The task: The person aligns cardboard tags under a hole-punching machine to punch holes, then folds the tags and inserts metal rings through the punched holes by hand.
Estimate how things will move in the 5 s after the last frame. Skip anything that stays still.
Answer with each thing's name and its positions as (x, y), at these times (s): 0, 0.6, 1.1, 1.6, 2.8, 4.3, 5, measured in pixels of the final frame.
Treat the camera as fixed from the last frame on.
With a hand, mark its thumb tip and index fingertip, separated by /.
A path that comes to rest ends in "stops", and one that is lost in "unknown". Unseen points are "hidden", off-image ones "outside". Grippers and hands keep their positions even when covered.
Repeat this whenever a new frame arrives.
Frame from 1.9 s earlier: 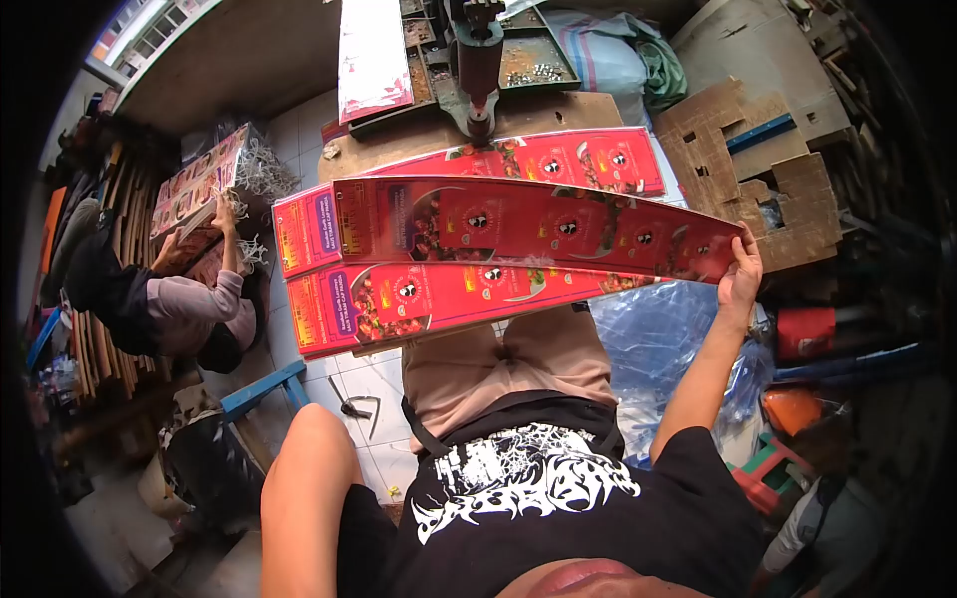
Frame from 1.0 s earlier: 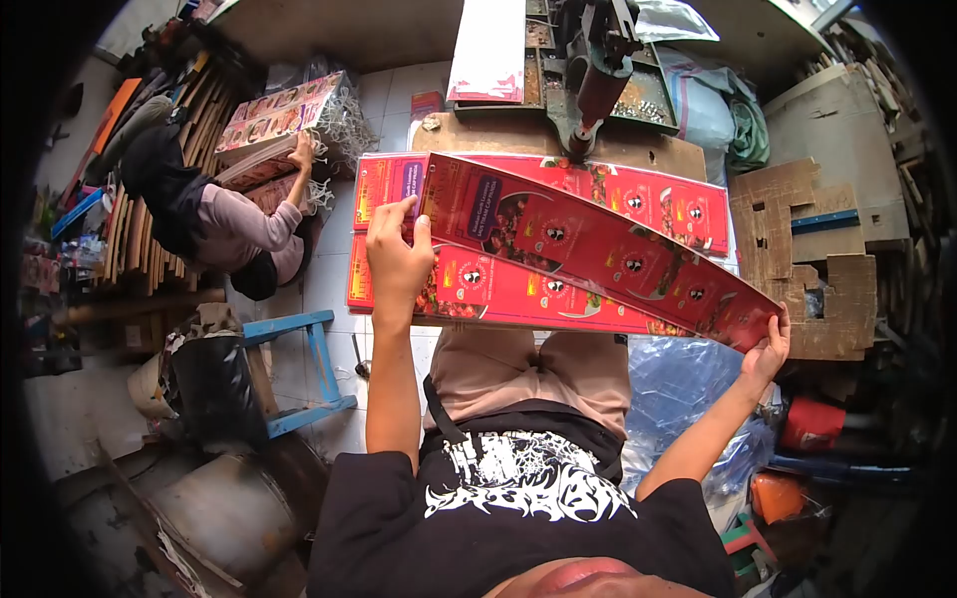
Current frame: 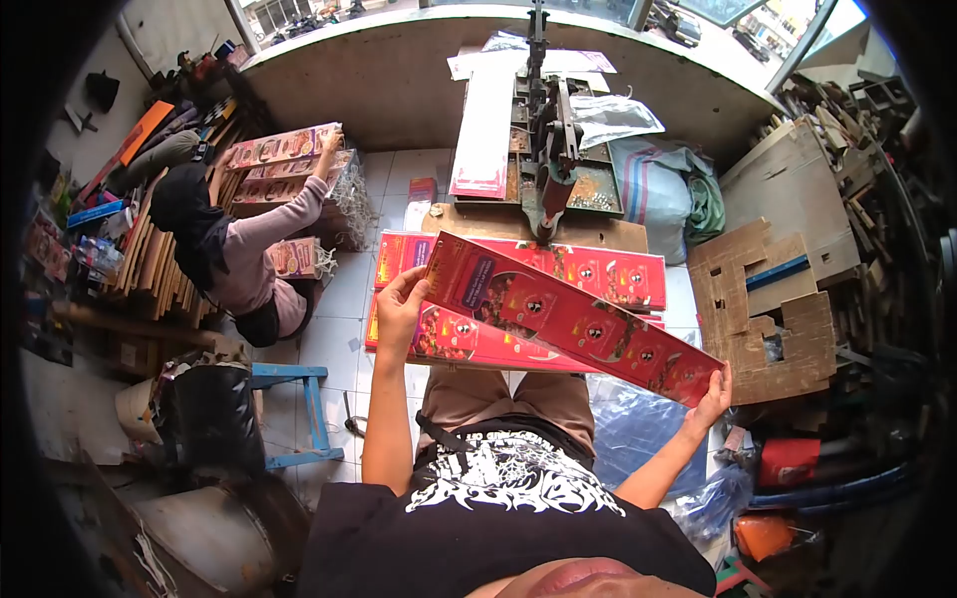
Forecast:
long red printed cardboard tag: (580, 323) (596, 320) (605, 310) (578, 299) (534, 295) (522, 270) (522, 270)
left hand: (426, 283)/(425, 267) (437, 278)/(447, 263) (455, 260)/(466, 244) (435, 263)/(442, 249) (377, 290)/(380, 285) (387, 290)/(373, 278) (386, 282)/(372, 268)
right hand: (717, 371)/(725, 360) (733, 399)/(739, 387) (732, 388)/(734, 377) (729, 371)/(731, 363) (698, 297)/(696, 292) (655, 301)/(666, 293) (641, 305)/(663, 289)

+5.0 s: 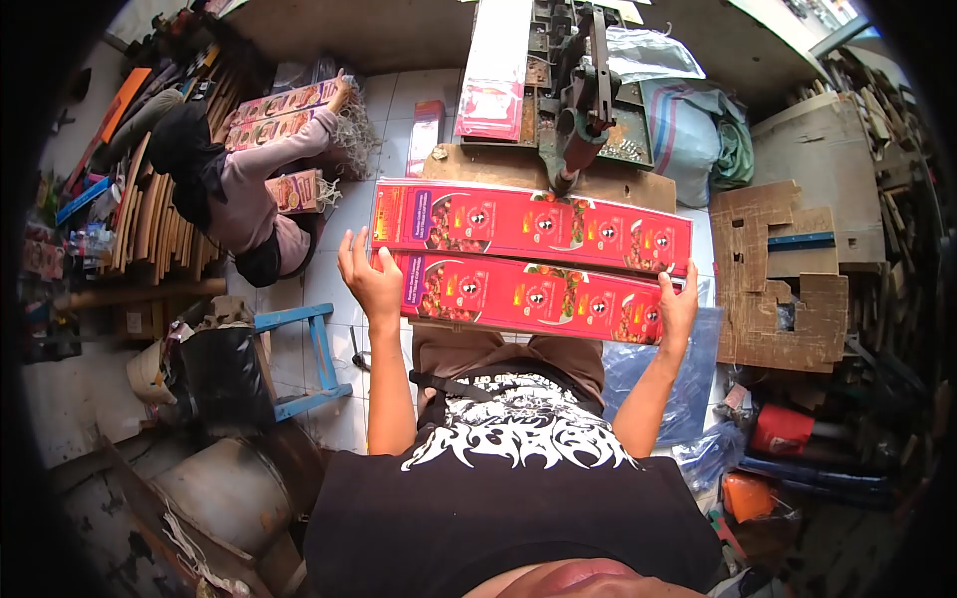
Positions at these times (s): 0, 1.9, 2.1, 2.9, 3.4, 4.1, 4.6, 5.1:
left hand: (382, 245)/(366, 230) (491, 193)/(489, 187) unknown
right hand: (663, 274)/(689, 259) (626, 139)/(628, 139) (627, 136)/(629, 136) (630, 140)/(632, 139) (627, 138)/(630, 138) (631, 139)/(629, 140) (622, 139)/(626, 146) (639, 141)/(641, 139)

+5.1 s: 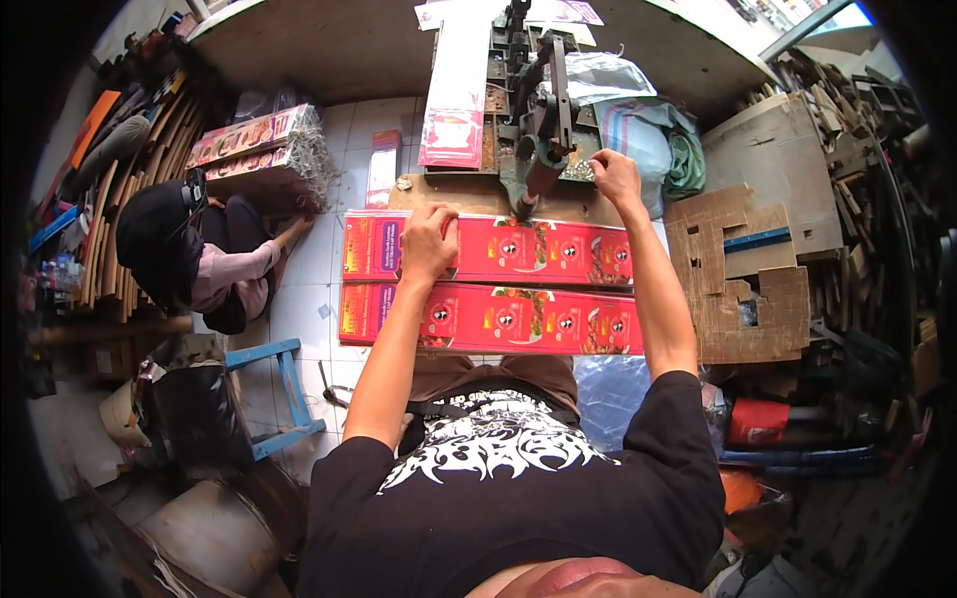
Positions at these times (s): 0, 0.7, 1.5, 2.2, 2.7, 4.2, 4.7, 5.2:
long red printed cardboard tag: (499, 318) (499, 318) (499, 318) (499, 318) (492, 319) (522, 331) (512, 348) (535, 330)
small metal eyelet ring: hidden (535, 280) (500, 287) hidden hidden hidden hidden hidden
left hand: (454, 221)/(454, 217) (530, 292)/(535, 275) (488, 324)/(488, 302) (479, 326)/(478, 311) (378, 311)/(364, 295) (340, 363)/(315, 301) (410, 284)/(393, 248) (475, 243)/(467, 214)
right hand: (595, 162)/(596, 160) (539, 285)/(533, 287) (512, 285)/(509, 287) (536, 198)/(539, 198) (617, 277)/(628, 267) (739, 383)/(721, 348) (687, 388)/(679, 382) (607, 198)/(606, 195)

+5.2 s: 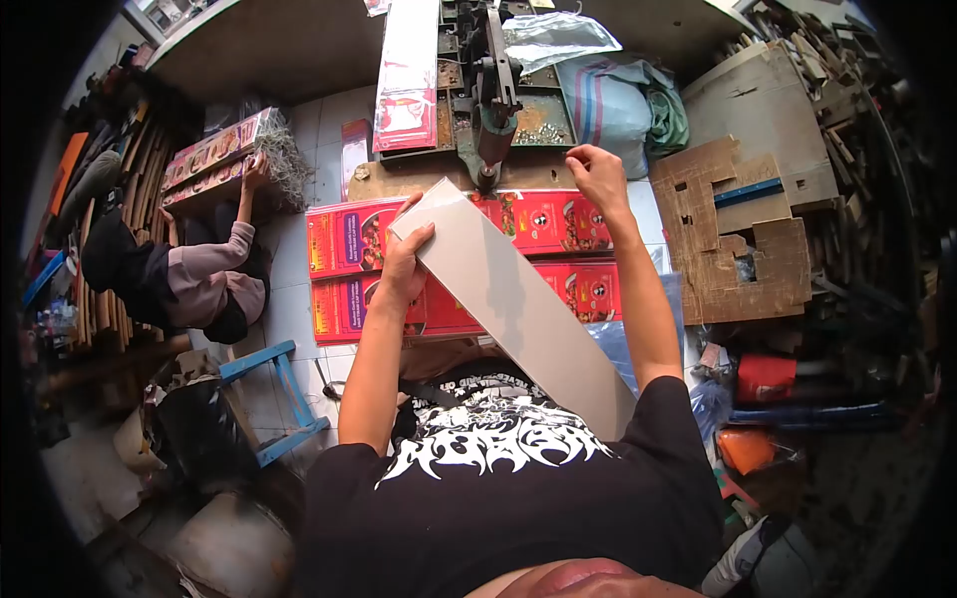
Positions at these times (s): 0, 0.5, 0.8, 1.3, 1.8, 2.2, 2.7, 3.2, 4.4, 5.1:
long red printed cardboard tag: (511, 306) (504, 299) (505, 304) (516, 314) (532, 302) (614, 289) (562, 304) (534, 270) (517, 257) (535, 278)
left hand: (431, 224)/(423, 195) (433, 225)/(427, 195) (431, 228)/(426, 196) (443, 232)/(437, 198) (485, 222)/(488, 206) (437, 213)/(467, 208) (440, 211)/(469, 205) (451, 203)/(452, 189) stops
right hand: (573, 160)/(572, 157) (556, 125)/(551, 126) (552, 111)/(559, 114) (584, 217)/(567, 219) (554, 272)/(547, 257) (607, 264)/(564, 260) (573, 266)/(568, 247) (552, 234)/(548, 211) (542, 227)/(537, 203) (546, 228)/(540, 204)

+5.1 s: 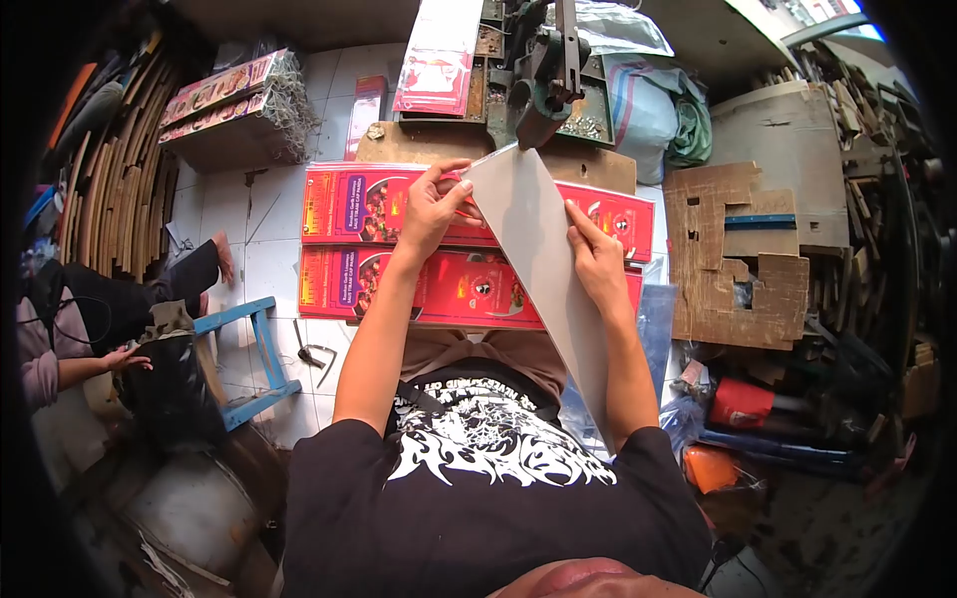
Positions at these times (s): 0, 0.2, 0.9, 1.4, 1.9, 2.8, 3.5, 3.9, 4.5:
long red printed cardboard tag: (553, 281) (554, 286) (556, 293) (556, 299) (538, 305) (456, 320) (497, 302) (539, 309) (546, 280)
left hand: (469, 183)/(470, 163) (468, 183)/(470, 165) (466, 186)/(469, 167) (467, 189)/(468, 170) (468, 198)/(474, 180) (372, 192)/(402, 188) (428, 183)/(433, 169) (467, 197)/(467, 187) (480, 175)/(477, 170)
right hand: (574, 228)/(572, 201) (574, 230)/(571, 204) (570, 231)/(566, 206) (571, 236)/(568, 210) (586, 253)/(566, 238) (536, 157)/(533, 149) (535, 183)/(512, 184) (522, 179)/(521, 179) (526, 155)/(524, 163)

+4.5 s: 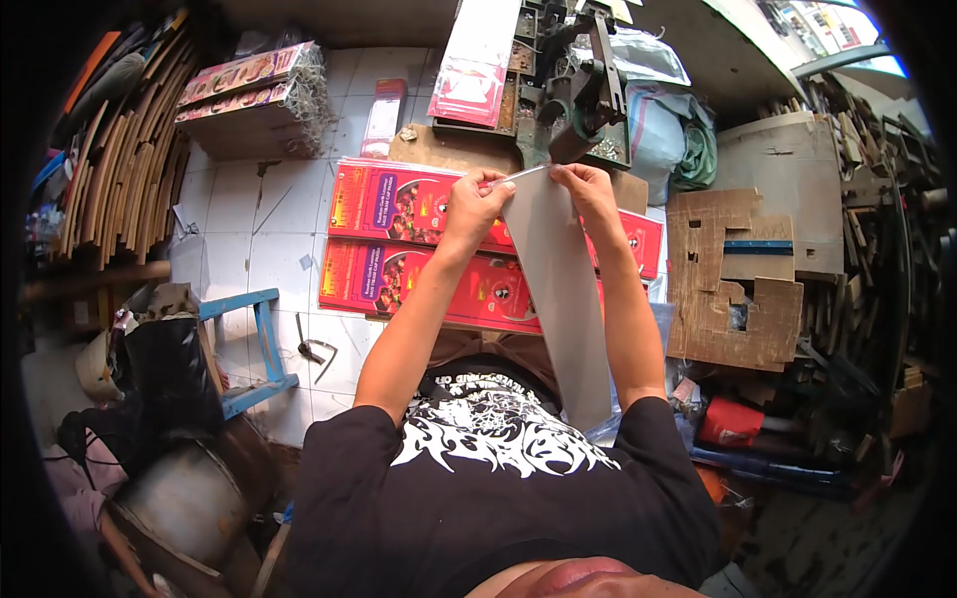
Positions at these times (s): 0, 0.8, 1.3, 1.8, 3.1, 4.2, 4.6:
long red printed cardboard tag: (564, 289) (564, 283) (564, 282) (568, 283) (571, 292) (526, 331) (535, 364)
left hand: (511, 185)/(507, 180) (509, 178)/(504, 173) (508, 178)/(502, 174) (508, 180)/(502, 176) (508, 179)/(503, 176) (508, 216)/(523, 218) (515, 240)/(537, 243)
right hand: (554, 170)/(551, 178) (551, 164)/(553, 170) (549, 164)/(553, 168) (566, 168)/(561, 182) (571, 189)/(560, 213) (555, 281)/(542, 305) (524, 332)/(527, 294)

